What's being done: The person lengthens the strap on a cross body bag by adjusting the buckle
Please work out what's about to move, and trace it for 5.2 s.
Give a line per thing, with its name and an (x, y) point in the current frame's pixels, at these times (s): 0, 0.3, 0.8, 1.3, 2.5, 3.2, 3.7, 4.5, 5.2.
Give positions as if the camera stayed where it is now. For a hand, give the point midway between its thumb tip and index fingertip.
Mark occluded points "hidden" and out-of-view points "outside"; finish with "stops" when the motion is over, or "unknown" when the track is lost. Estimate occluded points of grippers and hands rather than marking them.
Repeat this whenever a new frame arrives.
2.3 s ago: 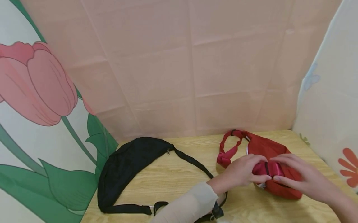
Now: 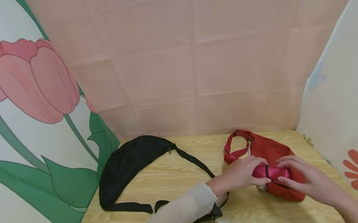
left hand: (275, 174) (275, 174) (275, 175) (273, 174) (265, 170) (268, 174) (267, 172) stops
right hand: (283, 175) (281, 175) (282, 176) (279, 176) (285, 177) (276, 172) (269, 175) (273, 173) (270, 174)

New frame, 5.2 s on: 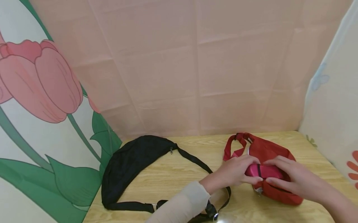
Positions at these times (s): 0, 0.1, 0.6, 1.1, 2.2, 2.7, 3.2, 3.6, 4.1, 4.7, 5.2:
left hand: (267, 172) (267, 173) (267, 173) (265, 172) (262, 171) (262, 171) (261, 171) (258, 170) (256, 170) (255, 174) (250, 171)
right hand: (272, 175) (271, 175) (271, 175) (270, 174) (273, 174) (269, 174) (267, 173) (273, 166) (281, 155) (271, 165) (274, 162)

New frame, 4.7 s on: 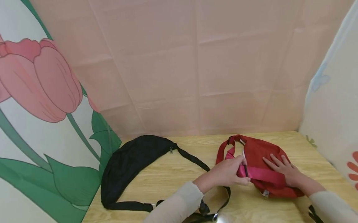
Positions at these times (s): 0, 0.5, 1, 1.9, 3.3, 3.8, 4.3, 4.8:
red cross body bag: (266, 162) (267, 162) (270, 160) (272, 159) (276, 161) stops
left hand: (255, 174) (250, 171) (245, 169) (240, 164) (242, 163) (241, 161) stops
right hand: (271, 166) (273, 163) (277, 163) (282, 169) (257, 177) (254, 172) (260, 171) (255, 173)

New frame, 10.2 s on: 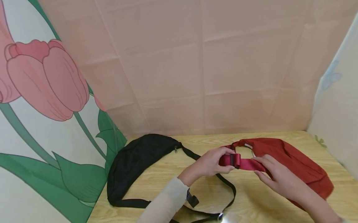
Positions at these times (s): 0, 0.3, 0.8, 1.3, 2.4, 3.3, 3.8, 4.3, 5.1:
left hand: (241, 162) (239, 160) (239, 157) (242, 159) (236, 161) (228, 174) (216, 175) (212, 170) (214, 167)
right hand: (260, 168) (261, 169) (258, 172) (244, 171) (250, 174) (251, 183) (248, 189) (244, 190) (245, 193)

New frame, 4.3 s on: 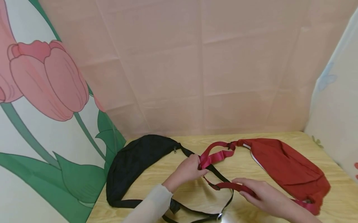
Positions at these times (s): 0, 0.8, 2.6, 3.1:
red cross body bag: (285, 165) (286, 166) (301, 147) hidden
left hand: (211, 170) (213, 167) (242, 170) unknown
right hand: (243, 190) (243, 192) (292, 153) unknown

